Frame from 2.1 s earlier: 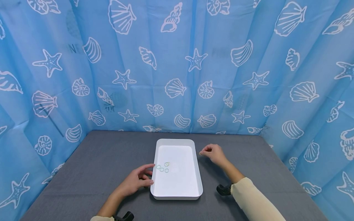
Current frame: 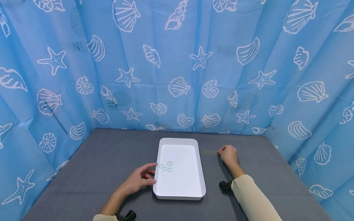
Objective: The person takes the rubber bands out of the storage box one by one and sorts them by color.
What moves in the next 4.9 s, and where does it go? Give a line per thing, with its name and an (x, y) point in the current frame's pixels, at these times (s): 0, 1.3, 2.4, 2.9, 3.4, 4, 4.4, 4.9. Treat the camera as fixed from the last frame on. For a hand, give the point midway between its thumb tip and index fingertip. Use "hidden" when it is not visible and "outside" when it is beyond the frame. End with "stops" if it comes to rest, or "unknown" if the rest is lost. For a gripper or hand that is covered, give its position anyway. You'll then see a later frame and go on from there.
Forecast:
right hand: (223, 153) (217, 145) (183, 147) (176, 158) (175, 163) stops

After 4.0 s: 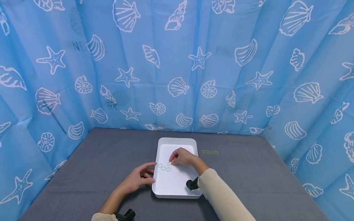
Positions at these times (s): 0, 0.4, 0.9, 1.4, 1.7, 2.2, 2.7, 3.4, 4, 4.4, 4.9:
yellow rubber band: (170, 163) (171, 162) (171, 162) (172, 162) (175, 160) (181, 154) (191, 148) (208, 151) (216, 153) (218, 152) (220, 152)
right hand: (175, 163) (176, 162) (176, 162) (177, 161) (180, 159) (185, 152) (195, 146) (212, 150) (220, 152) (222, 150) (224, 151)

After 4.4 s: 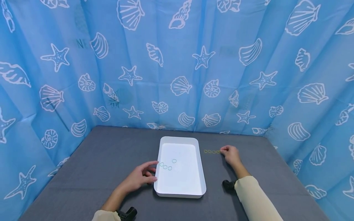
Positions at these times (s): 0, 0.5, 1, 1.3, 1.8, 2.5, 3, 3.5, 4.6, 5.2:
green rubber band: (174, 161) (174, 161) (174, 161) (174, 161) (174, 161) (174, 161) (174, 161) (174, 161) (175, 162) (181, 152)
right hand: (225, 150) (226, 151) (227, 150) (225, 147) (211, 142) (189, 143) (179, 152) (178, 161) (179, 161) (184, 151)

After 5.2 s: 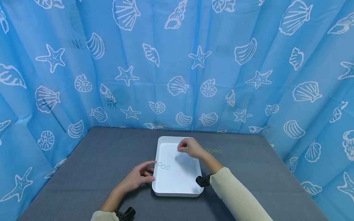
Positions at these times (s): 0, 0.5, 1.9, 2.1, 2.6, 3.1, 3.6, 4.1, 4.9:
green rubber band: (178, 152) (193, 144) (204, 153) stops
right hand: (182, 150) (197, 142) (208, 153) (208, 153) (209, 153) (205, 144) (195, 142) (178, 152) (171, 166)

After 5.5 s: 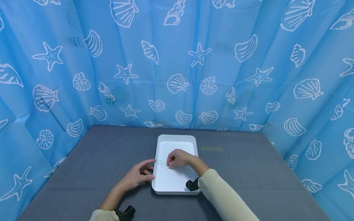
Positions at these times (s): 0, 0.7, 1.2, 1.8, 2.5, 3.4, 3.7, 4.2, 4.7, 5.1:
green rubber band: (168, 166) (169, 166) (172, 160) (186, 153) (203, 153) (209, 153) stops
right hand: (172, 166) (173, 165) (177, 159) (189, 151) (207, 151) (213, 152) (213, 152) (214, 149) (206, 142) (200, 139)

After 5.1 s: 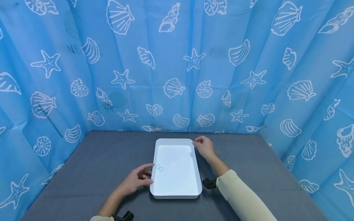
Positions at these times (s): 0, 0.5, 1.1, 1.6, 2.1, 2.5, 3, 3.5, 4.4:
right hand: (198, 142) (190, 142) (176, 150) (168, 157) (163, 160) (161, 164) (162, 166) (163, 166) (166, 163)

